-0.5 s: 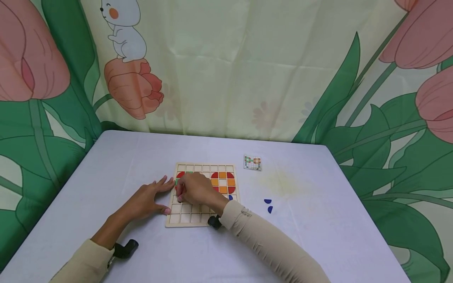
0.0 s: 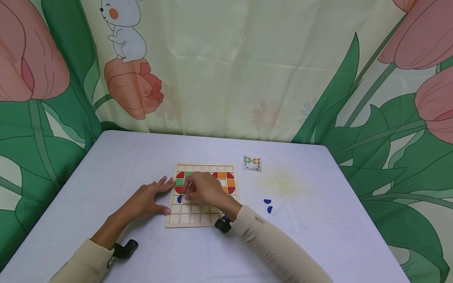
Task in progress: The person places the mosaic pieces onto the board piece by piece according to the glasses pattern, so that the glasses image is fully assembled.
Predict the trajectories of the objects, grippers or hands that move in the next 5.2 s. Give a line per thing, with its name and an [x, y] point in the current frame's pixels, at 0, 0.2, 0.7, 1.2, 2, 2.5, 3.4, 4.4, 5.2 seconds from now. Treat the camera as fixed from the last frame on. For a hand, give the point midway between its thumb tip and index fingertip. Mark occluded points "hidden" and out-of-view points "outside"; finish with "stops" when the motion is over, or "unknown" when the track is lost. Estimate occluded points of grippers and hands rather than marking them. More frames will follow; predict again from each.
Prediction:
blue semicircle mosaic piece: [268, 201] [268, 201] [268, 201] hidden hidden [266, 202] [246, 200] [207, 209] [182, 210]
right hand: [186, 198] [193, 198] [212, 199] [233, 200] [264, 198] [269, 201] [247, 203] [208, 209] [183, 210]

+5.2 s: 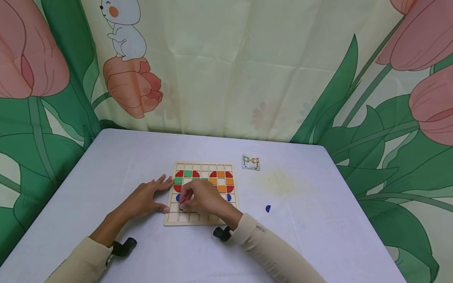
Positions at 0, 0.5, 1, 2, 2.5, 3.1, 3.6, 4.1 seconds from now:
right hand: [182, 207] [176, 207] [176, 207] [185, 205] [197, 208] [209, 209] [215, 210] [225, 210]

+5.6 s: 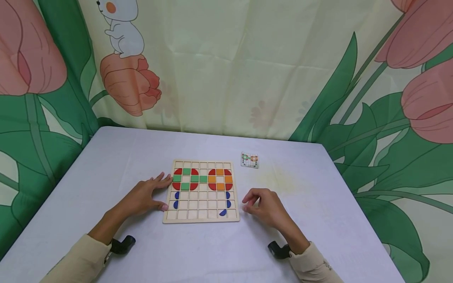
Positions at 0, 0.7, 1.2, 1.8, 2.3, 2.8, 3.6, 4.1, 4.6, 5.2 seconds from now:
blue semicircle mosaic piece: [266, 205] [266, 205] [266, 205] [266, 205] [266, 205] [266, 205] [269, 205] [270, 205] [251, 202] [213, 202]
right hand: [245, 207] [242, 205] [233, 201] [206, 205] [190, 208] [211, 206] [264, 203] [273, 208] [254, 204] [215, 204]

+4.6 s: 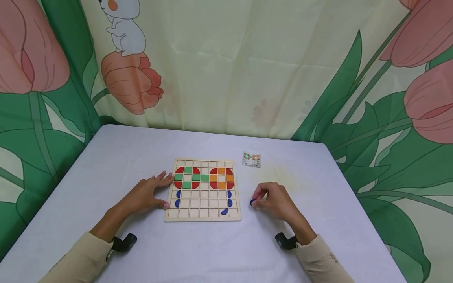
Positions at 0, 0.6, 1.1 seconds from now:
blue semicircle mosaic piece: [252, 202] [214, 202] [190, 207]
right hand: [255, 204] [216, 203] [192, 209]

